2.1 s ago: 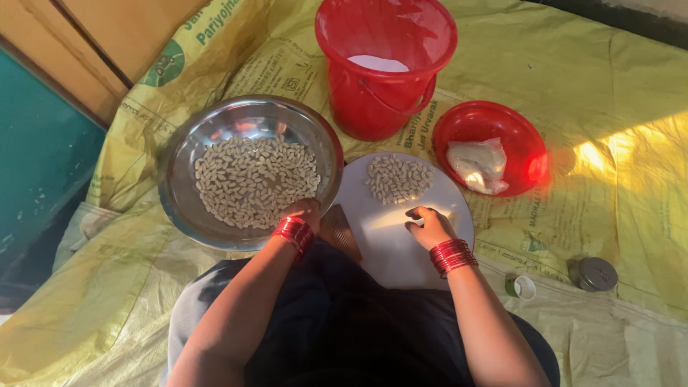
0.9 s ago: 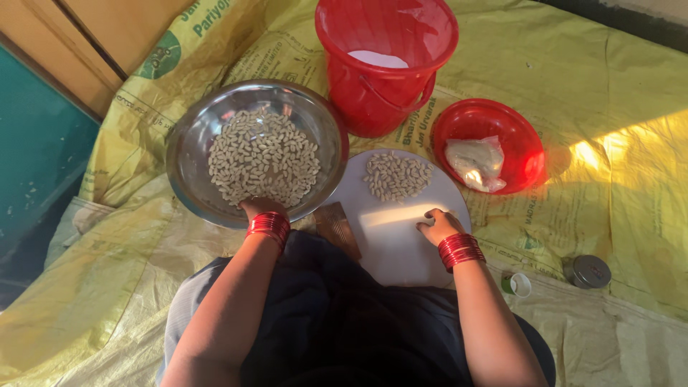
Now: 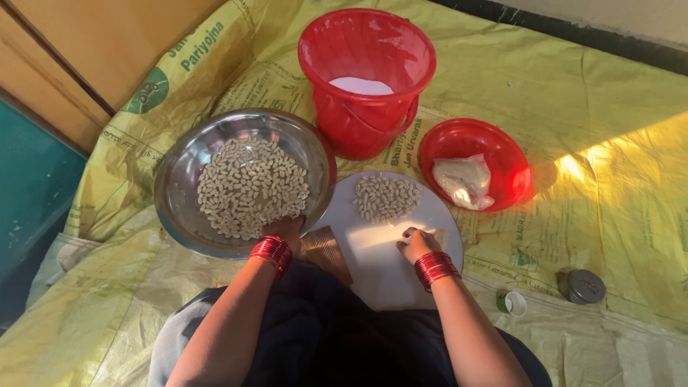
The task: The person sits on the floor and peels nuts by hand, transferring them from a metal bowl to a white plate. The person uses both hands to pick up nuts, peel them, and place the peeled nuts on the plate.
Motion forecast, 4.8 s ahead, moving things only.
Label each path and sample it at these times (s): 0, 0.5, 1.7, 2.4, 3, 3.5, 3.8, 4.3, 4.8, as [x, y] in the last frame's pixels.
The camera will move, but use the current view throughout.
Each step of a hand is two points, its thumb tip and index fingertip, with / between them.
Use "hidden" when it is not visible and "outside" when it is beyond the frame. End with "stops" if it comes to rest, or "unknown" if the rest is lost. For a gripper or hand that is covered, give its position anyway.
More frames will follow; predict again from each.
ridged wooden board: [327, 254] [327, 246] [320, 261] [320, 261] [317, 259] [317, 259] [311, 258] stops
handful of small pale pieces: hidden hidden hidden [377, 232] [372, 236] [375, 242] stops
left hand: [295, 236]/[302, 220] [341, 275]/[333, 242] [329, 285]/[323, 272] [332, 281]/[326, 265] [332, 283]/[327, 263] [331, 282]/[327, 266] [341, 281]/[332, 269] [354, 264]/[346, 256] [236, 241]/[211, 236]
right hand: [397, 242]/[406, 234] [389, 233]/[395, 214] [370, 240]/[376, 222] [377, 244]/[385, 227] [371, 251]/[370, 225] [375, 257]/[368, 234] [375, 250]/[370, 246] [374, 251]/[370, 237] [367, 244]/[370, 238]

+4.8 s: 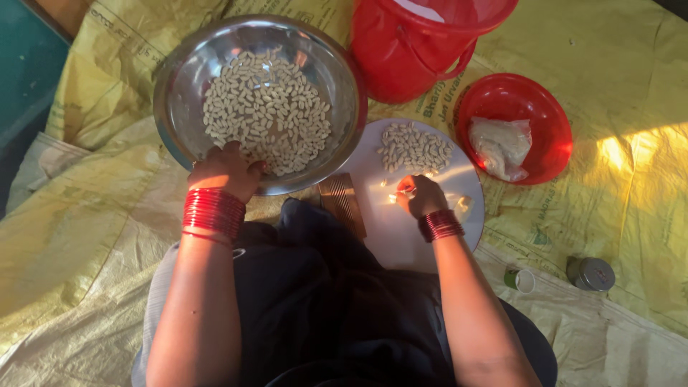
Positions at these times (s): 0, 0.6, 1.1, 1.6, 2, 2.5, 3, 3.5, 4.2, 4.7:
steel bowl of small pale pieces: [260, 105] [271, 99] [280, 99] [276, 104] [283, 106] [277, 119] [273, 124] [283, 132] [284, 138] [255, 131]
ridged wooden board: [342, 204] [347, 201] [450, 179] [507, 226] [508, 225] [505, 223] [503, 236] stops
left hand: [265, 165]/[237, 155] [317, 184]/[300, 166] [327, 184]/[315, 166] [326, 182]/[322, 168] [332, 184]/[325, 172] [263, 148]/[234, 123] [195, 146]/[181, 157] [199, 152]/[195, 165] [201, 148]/[169, 146] [183, 154]/[147, 156]
right hand: [397, 194]/[401, 188] [337, 221]/[365, 188] [447, 165]/[455, 161] [513, 222]/[524, 223] [507, 221]/[517, 227] [500, 198]/[523, 188] [369, 183]/[367, 181] [355, 177]/[368, 165] [392, 190]/[396, 180] [405, 206]/[418, 188]

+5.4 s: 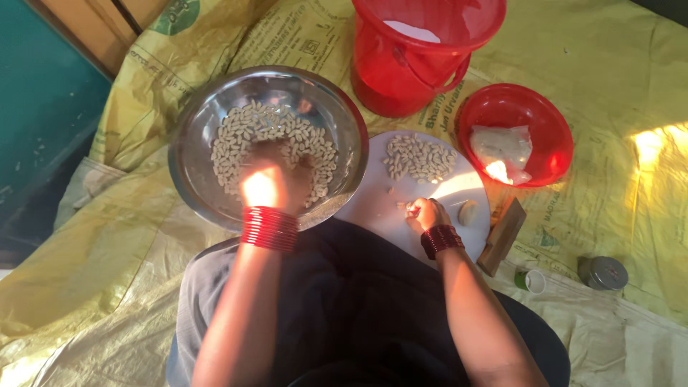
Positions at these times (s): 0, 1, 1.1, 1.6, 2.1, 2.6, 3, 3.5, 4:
handful of small pale pieces: [410, 209] [375, 209] [375, 208] [372, 212] [360, 204] [359, 206] [300, 159] [298, 158] [306, 163]
left hand: [306, 164]/[284, 148] [374, 186]/[382, 200] [370, 184]/[384, 199] [368, 186]/[386, 198] [363, 187]/[370, 194] [366, 189]/[369, 193] [300, 146]/[307, 148] [293, 146]/[302, 140] [305, 148]/[313, 145]
right hand: [409, 219]/[415, 212] [384, 212]/[381, 205] [384, 211]/[375, 203] [386, 208]/[377, 191] [403, 217]/[408, 209] [409, 223]/[409, 214] [417, 212]/[415, 209] [395, 219]/[399, 214] [361, 187]/[360, 180]

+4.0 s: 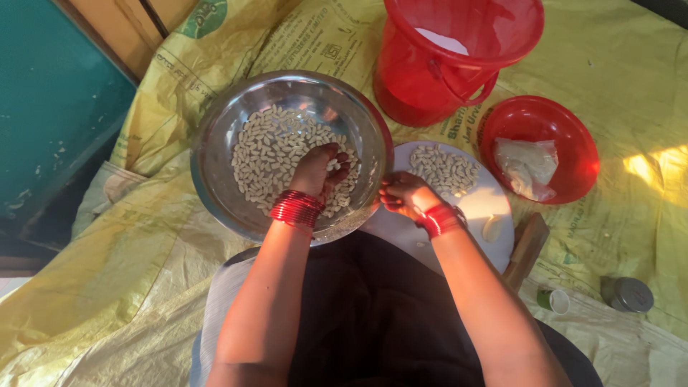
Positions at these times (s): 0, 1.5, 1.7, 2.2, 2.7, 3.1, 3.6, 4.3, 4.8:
left hand: [332, 148]/[339, 145] [326, 151]/[328, 135] [326, 148]/[329, 136] [329, 199]/[331, 199] [322, 204]/[323, 205] [318, 206]/[317, 207] [316, 203]/[314, 205] [301, 157]/[283, 145] [291, 145]/[273, 130]
right hand: [386, 189]/[383, 182] [416, 246]/[414, 231] [415, 244]/[412, 241] [362, 202]/[354, 196] [387, 189]/[380, 183] [423, 203]/[421, 198] [433, 198]/[431, 192] [434, 201]/[434, 195] [416, 212]/[414, 202]

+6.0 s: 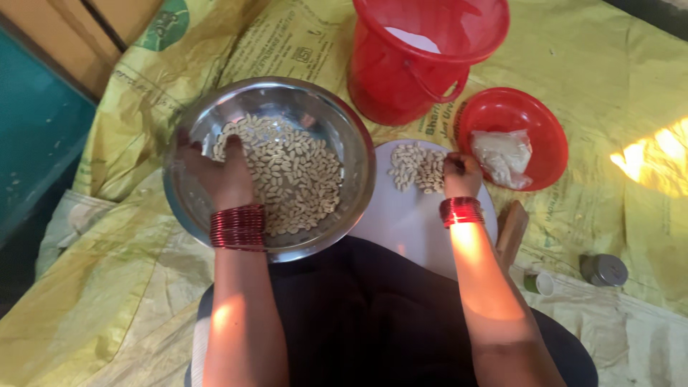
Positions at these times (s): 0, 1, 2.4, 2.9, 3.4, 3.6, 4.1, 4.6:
handful of small pale pieces: hidden [452, 176] [395, 212] [390, 210] [402, 209] [413, 210] [399, 183] [346, 189]
left hand: [234, 141]/[184, 132] [236, 138]/[187, 129] [189, 145]/[157, 137] [185, 148]/[156, 140] [186, 148]/[159, 140] [190, 147]/[162, 139] [202, 143]/[176, 132] [198, 143]/[172, 134]
right hand: [446, 159]/[446, 155] [449, 179]/[458, 157] [399, 219]/[406, 200] [388, 229]/[384, 212] [396, 218]/[398, 205] [419, 198]/[412, 198] [396, 175]/[390, 169] [359, 187]/[343, 191]

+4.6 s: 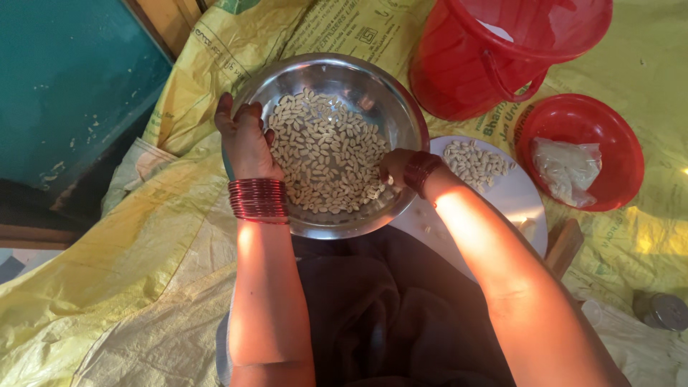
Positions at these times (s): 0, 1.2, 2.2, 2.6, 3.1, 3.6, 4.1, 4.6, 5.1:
handful of small pale pieces: [387, 178] [375, 190] [367, 188] [366, 194] [367, 198] hidden hidden hidden hidden
right hand: [400, 178]/[383, 180] [387, 193]/[377, 196] [376, 196]/[366, 195] [373, 205]/[365, 202] [372, 198]/[364, 196] [402, 176]/[390, 174] [396, 159]/[388, 160] [402, 167]/[392, 165] [424, 169]/[411, 164]

